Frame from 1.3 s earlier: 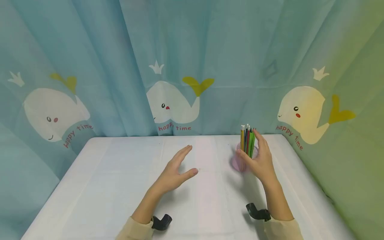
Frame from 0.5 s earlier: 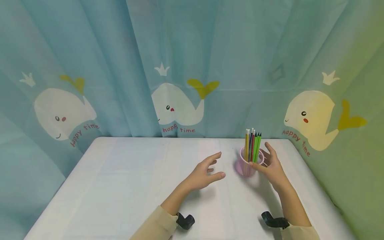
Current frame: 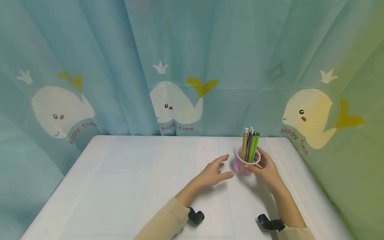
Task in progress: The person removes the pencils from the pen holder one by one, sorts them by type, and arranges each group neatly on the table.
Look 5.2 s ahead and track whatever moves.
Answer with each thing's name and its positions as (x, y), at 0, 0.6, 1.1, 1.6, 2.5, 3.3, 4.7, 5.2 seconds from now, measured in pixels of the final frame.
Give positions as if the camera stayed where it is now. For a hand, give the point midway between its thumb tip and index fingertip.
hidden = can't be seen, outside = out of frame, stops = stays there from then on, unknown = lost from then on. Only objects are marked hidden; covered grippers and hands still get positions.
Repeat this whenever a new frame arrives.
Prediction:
pink pen holder: (246, 161) (239, 164) (231, 168) (223, 173) (208, 177) (194, 178) stops
left hand: (231, 164) (231, 168) (222, 174) (214, 179) (197, 181) (191, 176) stops
right hand: (253, 156) (245, 161) (236, 165) (228, 169) (212, 173) (200, 172) (202, 163) (207, 159)

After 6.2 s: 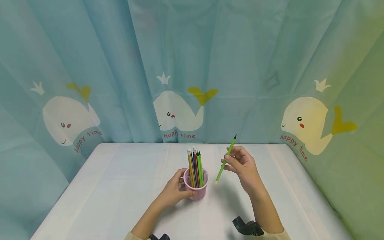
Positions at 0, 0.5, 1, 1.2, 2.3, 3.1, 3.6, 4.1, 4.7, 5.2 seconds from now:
green pencil: (226, 159) (223, 165) (222, 170) (221, 172) (218, 177) (217, 178) stops
right hand: (226, 156) (224, 157) (222, 162) (220, 163) (217, 168) (215, 171) (214, 172) (214, 171) (212, 164) (203, 161)

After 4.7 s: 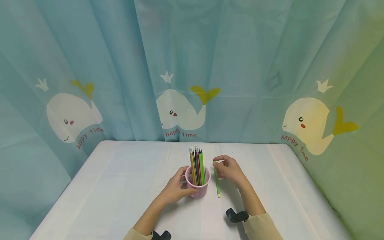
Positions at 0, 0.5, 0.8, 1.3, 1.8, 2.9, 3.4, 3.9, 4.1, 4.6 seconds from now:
green pencil: hidden hidden hidden hidden (204, 169) (206, 167) (207, 166) (211, 164) (214, 162) (219, 159)
right hand: (213, 163) (205, 160) (203, 162) (202, 166) (203, 168) (206, 165) (208, 163) (212, 160) (215, 159) (221, 156)

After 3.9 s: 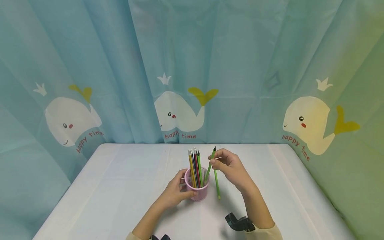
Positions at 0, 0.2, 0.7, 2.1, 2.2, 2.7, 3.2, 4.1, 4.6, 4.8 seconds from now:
green pencil: hidden hidden hidden hidden hidden (238, 161) (233, 166) (228, 173) (220, 184) (220, 184)
right hand: (211, 162) (214, 160) (220, 158) (229, 153) (229, 154) (228, 156) (226, 160) (225, 164) stops

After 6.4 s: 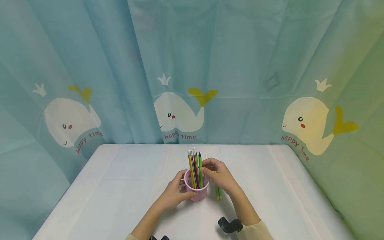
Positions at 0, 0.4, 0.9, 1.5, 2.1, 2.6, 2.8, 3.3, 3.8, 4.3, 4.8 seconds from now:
pink pen holder: (197, 185) (196, 184) (196, 184) (196, 185) (197, 181) (197, 174) stops
green pencil: hidden hidden (202, 167) (204, 168) (217, 164) (241, 161) (247, 158) (240, 159) (231, 160) (231, 164) (228, 169)
left hand: (194, 182) (193, 182) (193, 183) (193, 182) (193, 180) (193, 173) stops
right hand: (201, 168) (201, 171) (200, 169) (203, 167) (212, 160) (222, 154) (227, 152) (229, 152) (228, 156) (228, 159) (226, 163)

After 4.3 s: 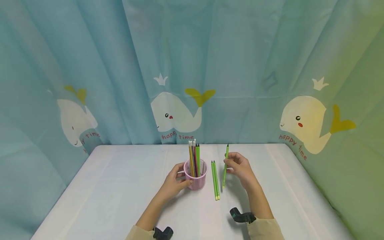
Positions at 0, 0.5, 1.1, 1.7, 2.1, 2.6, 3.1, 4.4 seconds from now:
green pencil: (226, 166) (223, 171) (221, 176) (220, 180) (217, 186) stops
right hand: (226, 159) (224, 163) (222, 167) (221, 170) (221, 169) (212, 159) (196, 165) (204, 157)

